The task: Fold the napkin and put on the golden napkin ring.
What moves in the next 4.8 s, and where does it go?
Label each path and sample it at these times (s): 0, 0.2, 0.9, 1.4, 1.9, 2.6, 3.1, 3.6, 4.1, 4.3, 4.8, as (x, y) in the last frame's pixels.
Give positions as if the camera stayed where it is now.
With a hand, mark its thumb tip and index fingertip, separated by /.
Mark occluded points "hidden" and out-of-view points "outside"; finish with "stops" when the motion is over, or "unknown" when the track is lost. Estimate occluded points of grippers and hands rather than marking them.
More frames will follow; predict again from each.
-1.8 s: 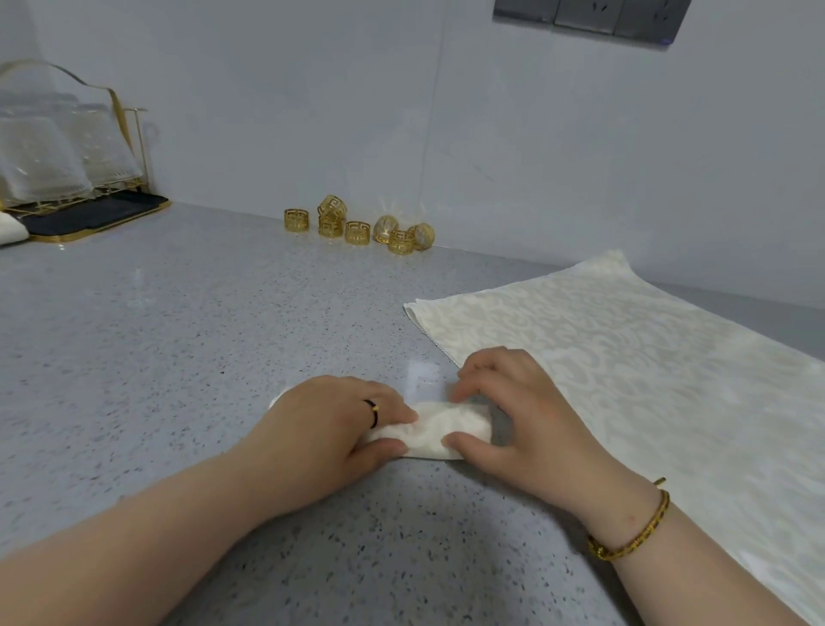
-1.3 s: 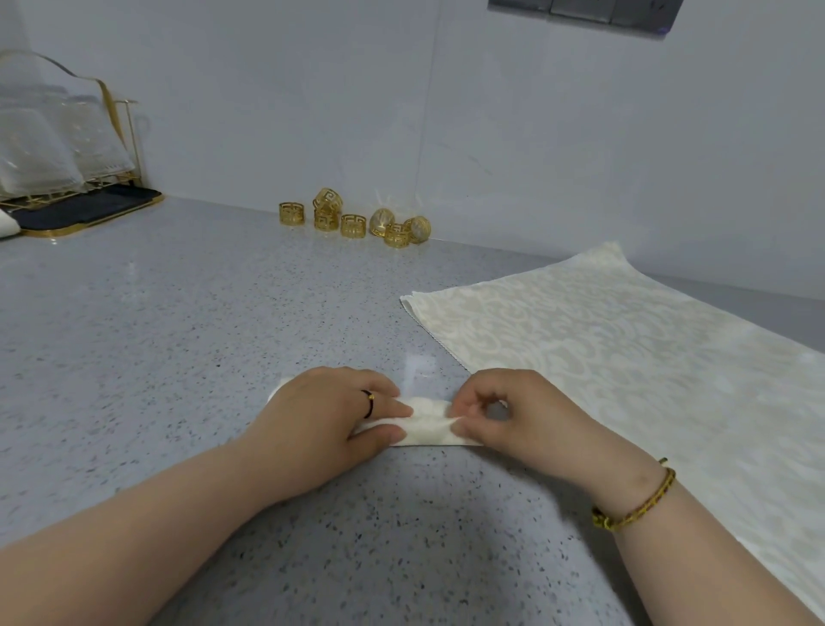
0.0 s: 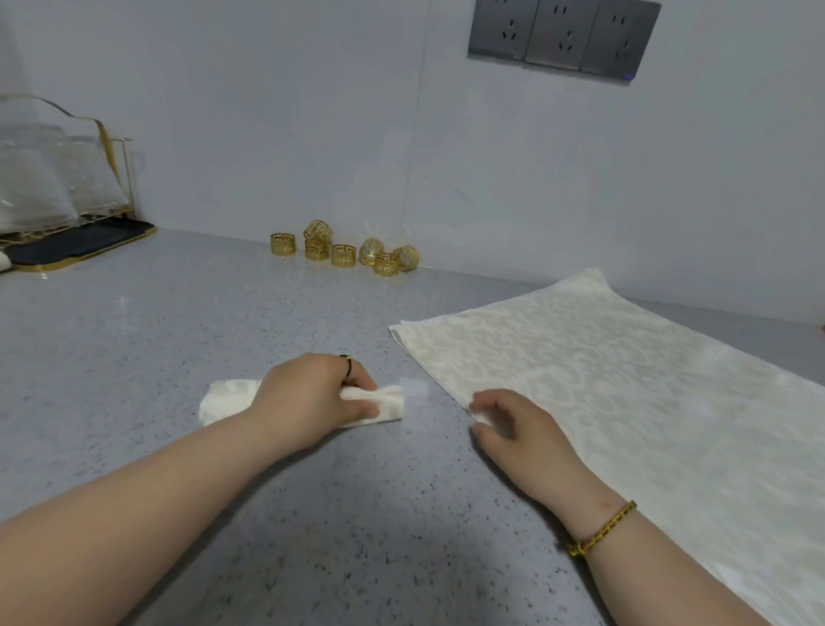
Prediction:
rolled cream napkin: (307, 403) (264, 371) (240, 355) (238, 365) (239, 355) (246, 361) (247, 362) (317, 351) (324, 379) (327, 384) (329, 391)
golden napkin ring: (407, 258) (407, 258) (407, 258) (398, 257) (423, 253) (408, 389) (433, 371) (401, 360) (398, 367) (392, 377) (385, 389)
left hand: (383, 395)/(382, 377) (340, 358)/(334, 348) (322, 345)/(311, 351) (326, 359)/(317, 354) (328, 350)/(311, 345) (322, 330)/(312, 318) (319, 331)/(307, 326) (369, 339)/(360, 328) (386, 379)/(382, 367) (385, 387)/(381, 362) (412, 409)/(407, 357)
right hand: (472, 413)/(462, 392) (466, 420)/(458, 414) (412, 262)/(423, 250) (402, 251)/(401, 263) (422, 249)/(416, 255) (385, 390)/(394, 335) (415, 367)/(435, 327) (389, 367)/(413, 328) (386, 384)/(409, 328) (379, 395)/(399, 338) (394, 366)/(392, 365)

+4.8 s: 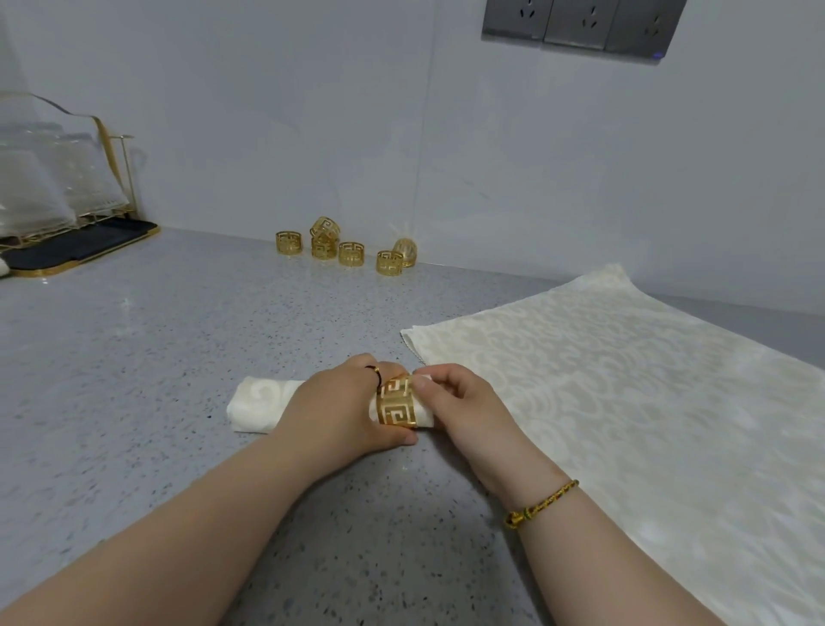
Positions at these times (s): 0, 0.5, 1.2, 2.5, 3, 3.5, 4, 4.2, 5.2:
rolled cream napkin: (338, 405) (362, 397) (368, 399) (361, 399) (367, 401) (344, 352) (257, 250) (219, 231) (197, 225)
golden napkin ring: (397, 401) (382, 396) (362, 397) (381, 400) (382, 400) (358, 351) (268, 248) (228, 231) (205, 225)
left hand: (427, 425)/(421, 367) (410, 412)/(410, 362) (389, 417)/(389, 337) (318, 409)/(333, 380) (319, 421)/(331, 382) (304, 372)/(304, 310) (156, 279)/(150, 260) (157, 266)/(154, 264) (151, 266)/(158, 313)
right hand: (407, 377)/(405, 376) (434, 391)/(438, 385) (404, 409)/(400, 355) (376, 428)/(370, 371) (379, 426)/(389, 334) (343, 374)/(348, 339) (252, 245)/(257, 228) (214, 227)/(223, 218) (202, 227)/(214, 214)

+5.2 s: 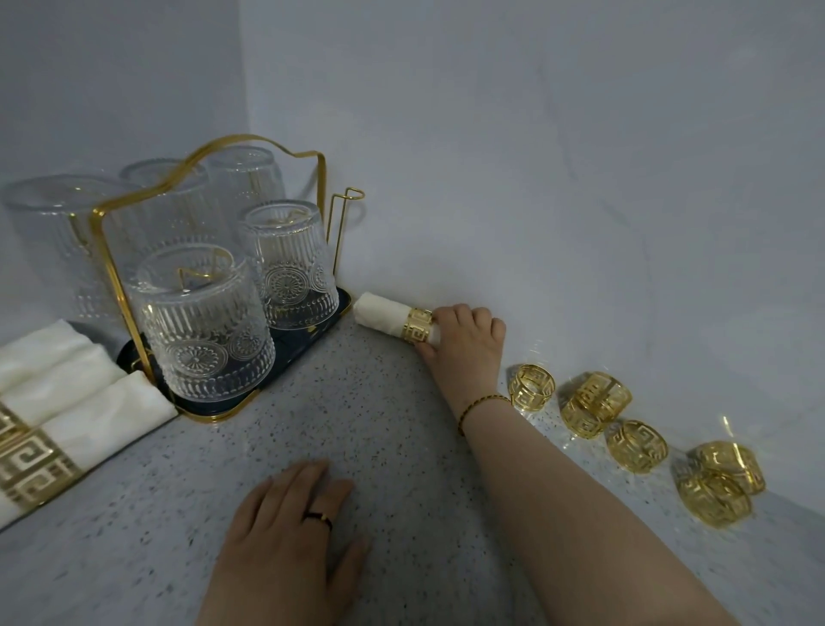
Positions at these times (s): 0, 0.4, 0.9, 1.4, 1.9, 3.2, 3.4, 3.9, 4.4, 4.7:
rolled cream napkin: (406, 321) (402, 319) (401, 324) (416, 335) stops
left hand: (376, 505)/(352, 520) (372, 497)/(349, 517) (369, 519)/(341, 553) (375, 543)/(364, 469) outside unknown
right hand: (417, 337)/(434, 313) (411, 332)/(431, 307) (413, 337)/(434, 308) (543, 514)/(539, 476) outside unknown

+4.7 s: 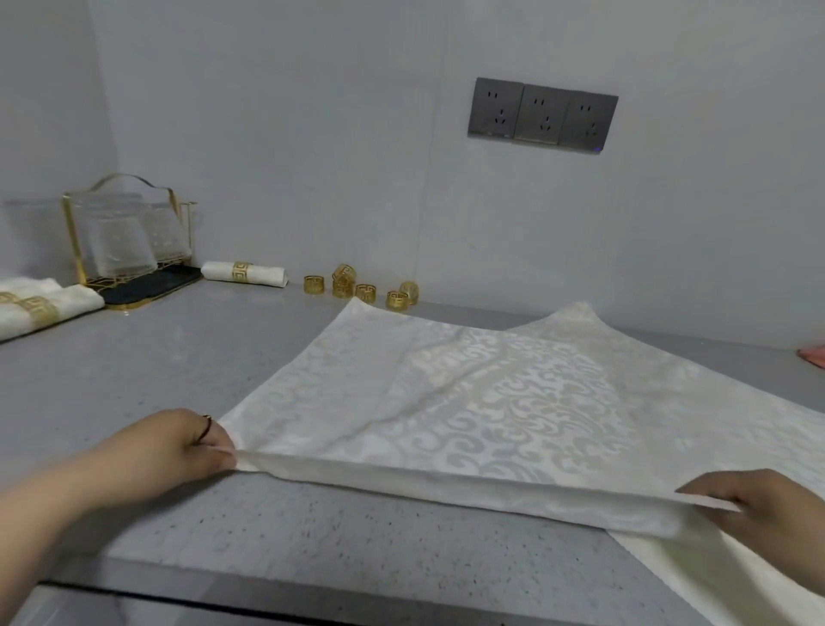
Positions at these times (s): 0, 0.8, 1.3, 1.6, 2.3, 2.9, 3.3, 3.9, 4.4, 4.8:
cream patterned napkin: (458, 407) (431, 403) (424, 400) (424, 403) (418, 400) (406, 398) (406, 398) (406, 398) (406, 398) (390, 407)
left hand: (242, 454)/(236, 469) (256, 369)/(253, 372) (394, 413)/(393, 409) (363, 434)/(381, 389) (371, 425)/(331, 380) (322, 407)/(295, 374) (321, 410)/(299, 369) (399, 405)/(391, 365) (411, 428)/(402, 385) (413, 432)/(404, 387)
right hand: (693, 517)/(672, 532) (608, 412)/(612, 430) (604, 406)/(605, 426) (602, 404)/(602, 420) (469, 422)/(487, 394) (559, 413)/(576, 401) (449, 373)/(438, 375) (433, 392)/(432, 393) (454, 344)/(455, 340) (457, 337)/(447, 329)

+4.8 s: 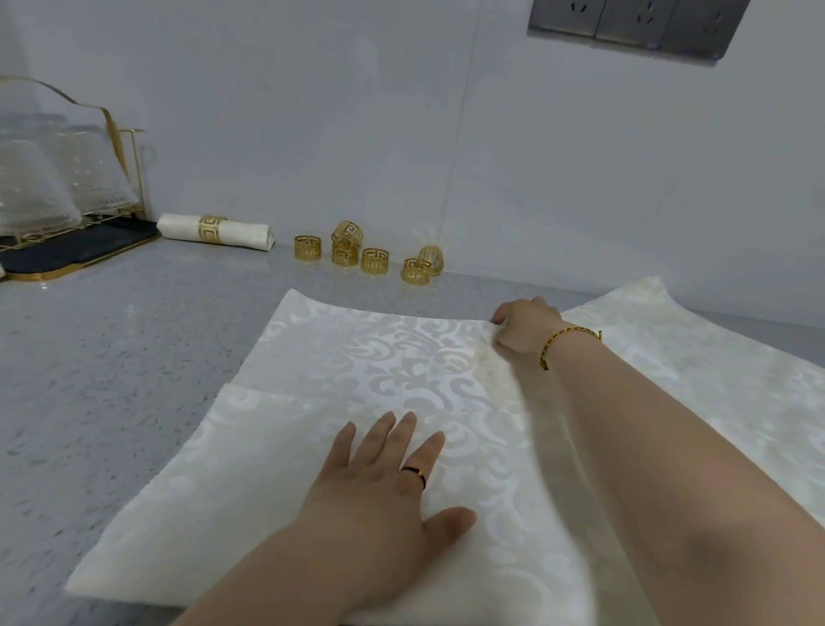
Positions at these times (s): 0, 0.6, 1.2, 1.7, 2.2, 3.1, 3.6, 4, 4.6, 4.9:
cream patterned napkin: (425, 445) (495, 498) (520, 538) (519, 530) (513, 533) (480, 505) (480, 505) (480, 505) (463, 501) (467, 501)
left hand: (468, 498)/(446, 414) (447, 487)/(422, 370) (267, 609)/(314, 502) (272, 495)/(309, 435) (255, 509)/(287, 436) (443, 411)/(439, 360) (306, 425)/(281, 378) (263, 429)/(236, 379) (277, 435)/(234, 382) (274, 424)/(217, 384)
right hand: (506, 327)/(489, 313) (554, 334)/(545, 333) (640, 590)/(668, 610) outside/(819, 553) outside/(820, 572) (432, 457)/(438, 403) (472, 445)/(489, 397) (665, 447)/(701, 438) (441, 524)/(442, 435) (444, 523)/(444, 434)

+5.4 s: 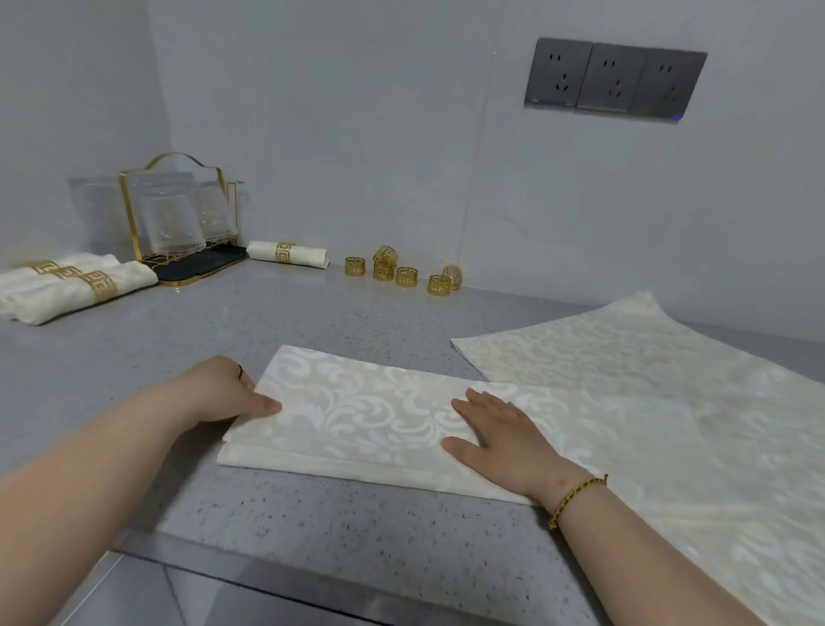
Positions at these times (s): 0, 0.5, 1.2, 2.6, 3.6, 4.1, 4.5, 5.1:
cream patterned napkin: (470, 436) (448, 457) (467, 446) (529, 458) (530, 465) (461, 423) (455, 418) (416, 416)
left hand: (281, 404)/(248, 410) (241, 375)/(235, 382) (471, 321)/(452, 327) (478, 551)/(507, 457) (480, 500)/(463, 521) (378, 376)/(388, 366) (569, 534)/(558, 455) (395, 475)/(404, 509)
right hand: (439, 434)/(446, 390) (407, 455)/(420, 402) (481, 309)/(451, 344) (622, 470)/(633, 420) (579, 439)/(593, 412) (556, 464)/(579, 493) (558, 464)/(578, 490) (499, 512)/(493, 460)

